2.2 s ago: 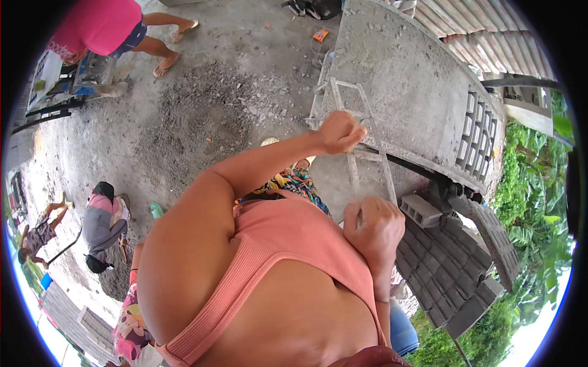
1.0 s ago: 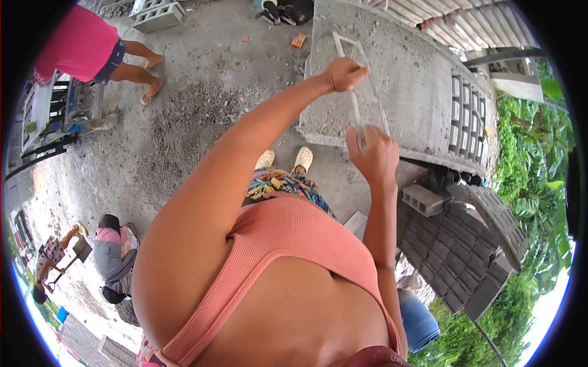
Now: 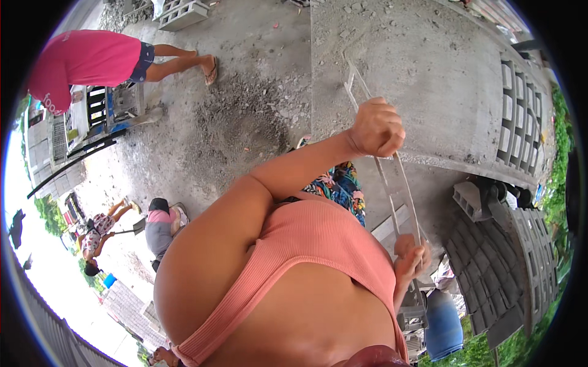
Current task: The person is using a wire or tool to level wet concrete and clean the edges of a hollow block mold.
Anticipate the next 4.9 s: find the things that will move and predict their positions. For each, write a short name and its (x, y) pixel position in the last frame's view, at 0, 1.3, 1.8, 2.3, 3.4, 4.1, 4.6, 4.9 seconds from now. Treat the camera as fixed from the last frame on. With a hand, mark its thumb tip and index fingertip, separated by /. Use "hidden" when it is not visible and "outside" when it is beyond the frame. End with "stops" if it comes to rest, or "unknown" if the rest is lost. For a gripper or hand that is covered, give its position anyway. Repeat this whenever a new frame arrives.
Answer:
ladder-shaped metal scraper frame: (387, 163) (365, 125) (362, 128) (360, 158) (374, 165) (379, 112) (377, 101) (371, 162)
left hand: (401, 134)/(386, 135) (392, 82)/(373, 83) (395, 89)/(377, 91) (398, 141)/(373, 138) (414, 157)/(387, 150) (422, 108)/(388, 103) (422, 96)/(388, 97) (411, 145)/(386, 142)
right hand: (421, 245)/(406, 253) (395, 196)/(373, 206) (390, 201)/(369, 214) (392, 247)/(370, 258) (405, 244)/(385, 260) (408, 191)/(387, 209) (410, 188)/(390, 207) (399, 240)/(376, 255)

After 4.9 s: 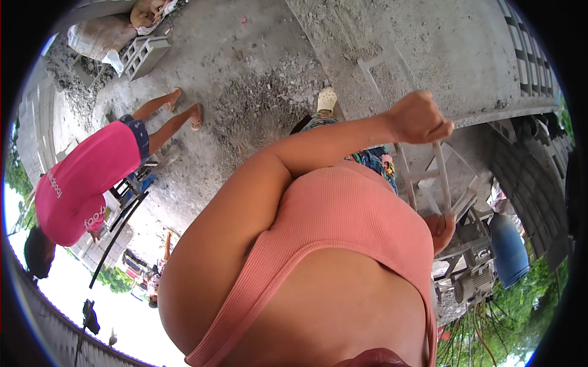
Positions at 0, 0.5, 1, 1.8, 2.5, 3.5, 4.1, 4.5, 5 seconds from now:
ladder-shaped metal scraper frame: (415, 147) (416, 134) (400, 115) (400, 111) (436, 93) (412, 111) (402, 105) stops
left hand: (450, 125)/(425, 124) (442, 106)/(421, 110) (418, 73)/(406, 84) (430, 88)/(410, 90) (400, 19)/(396, 41) (360, 67)/(369, 76) (356, 77)/(367, 82) stops
right hand: (456, 213)/(440, 231) (457, 213)/(440, 227) (450, 199)/(434, 213) (438, 193)/(419, 210) (483, 139)/(473, 137) (447, 178)/(434, 163) (435, 187)/(422, 155) stops

